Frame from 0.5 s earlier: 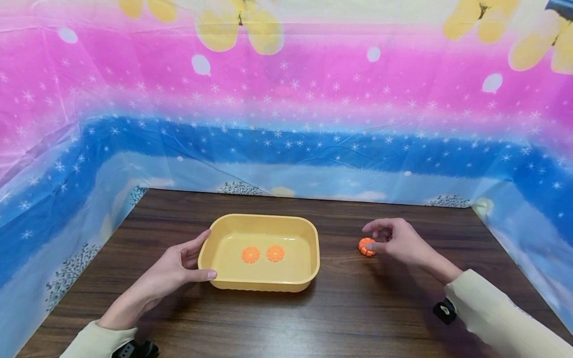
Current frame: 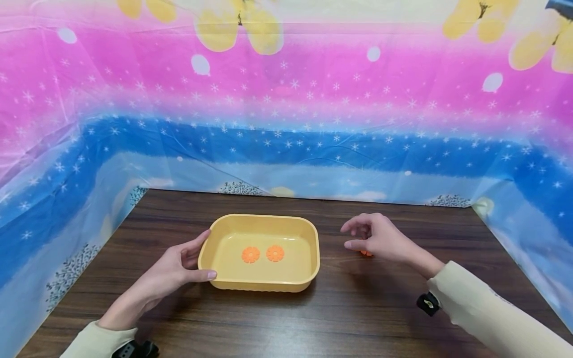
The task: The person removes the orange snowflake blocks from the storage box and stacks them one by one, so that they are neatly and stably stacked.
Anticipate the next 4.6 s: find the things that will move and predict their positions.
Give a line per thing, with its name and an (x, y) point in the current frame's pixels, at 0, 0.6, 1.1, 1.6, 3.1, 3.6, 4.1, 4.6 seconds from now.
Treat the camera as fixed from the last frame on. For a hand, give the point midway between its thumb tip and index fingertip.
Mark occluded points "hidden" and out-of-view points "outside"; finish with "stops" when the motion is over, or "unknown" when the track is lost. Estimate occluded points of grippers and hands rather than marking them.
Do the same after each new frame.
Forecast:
right hand: (335, 237) (309, 237) (285, 244) (274, 247) (267, 252) stops

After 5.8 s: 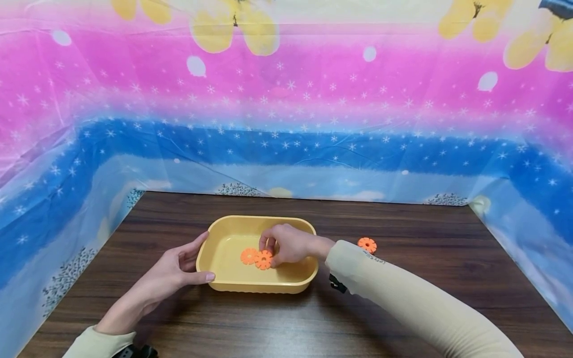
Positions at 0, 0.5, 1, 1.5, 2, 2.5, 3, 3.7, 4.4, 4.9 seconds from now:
orange snowflake block: (264, 260) (264, 259) (263, 256) (265, 259) (265, 260) (266, 260) (265, 255) (268, 248) (283, 245) (294, 244)
right hand: (263, 255) (262, 253) (262, 251) (264, 255) (265, 257) (265, 256) (264, 251) (266, 246) (280, 242) (291, 242)

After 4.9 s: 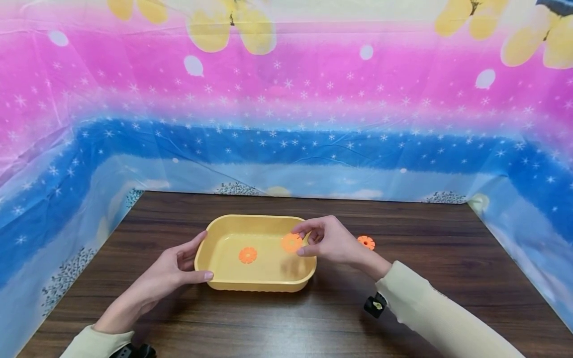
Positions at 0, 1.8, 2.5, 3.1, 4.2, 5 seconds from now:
orange snowflake block: (292, 243) (348, 240) (365, 241) stops
right hand: (289, 240) (342, 239) (358, 239) stops

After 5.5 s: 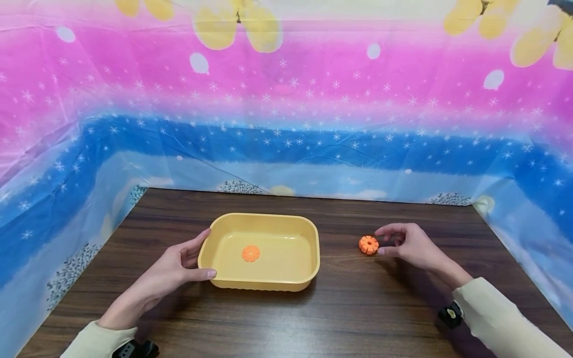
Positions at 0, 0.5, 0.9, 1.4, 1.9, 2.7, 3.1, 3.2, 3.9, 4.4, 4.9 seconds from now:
right hand: (367, 240) (352, 234) (328, 223) (285, 216) (249, 234) (249, 250) (253, 252) (253, 253) (254, 248) stops

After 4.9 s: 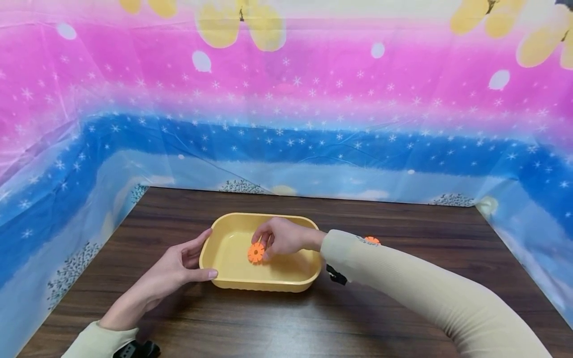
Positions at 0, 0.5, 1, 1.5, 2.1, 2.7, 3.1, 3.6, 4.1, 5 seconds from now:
orange snowflake block: (256, 253) (256, 256) (258, 250) (275, 241) (294, 237) (326, 236) (341, 234) (364, 235) (373, 241) hidden
right hand: (256, 249) (256, 251) (259, 247) (272, 239) (291, 234) (321, 234) (336, 232) (357, 233) (367, 237) unknown

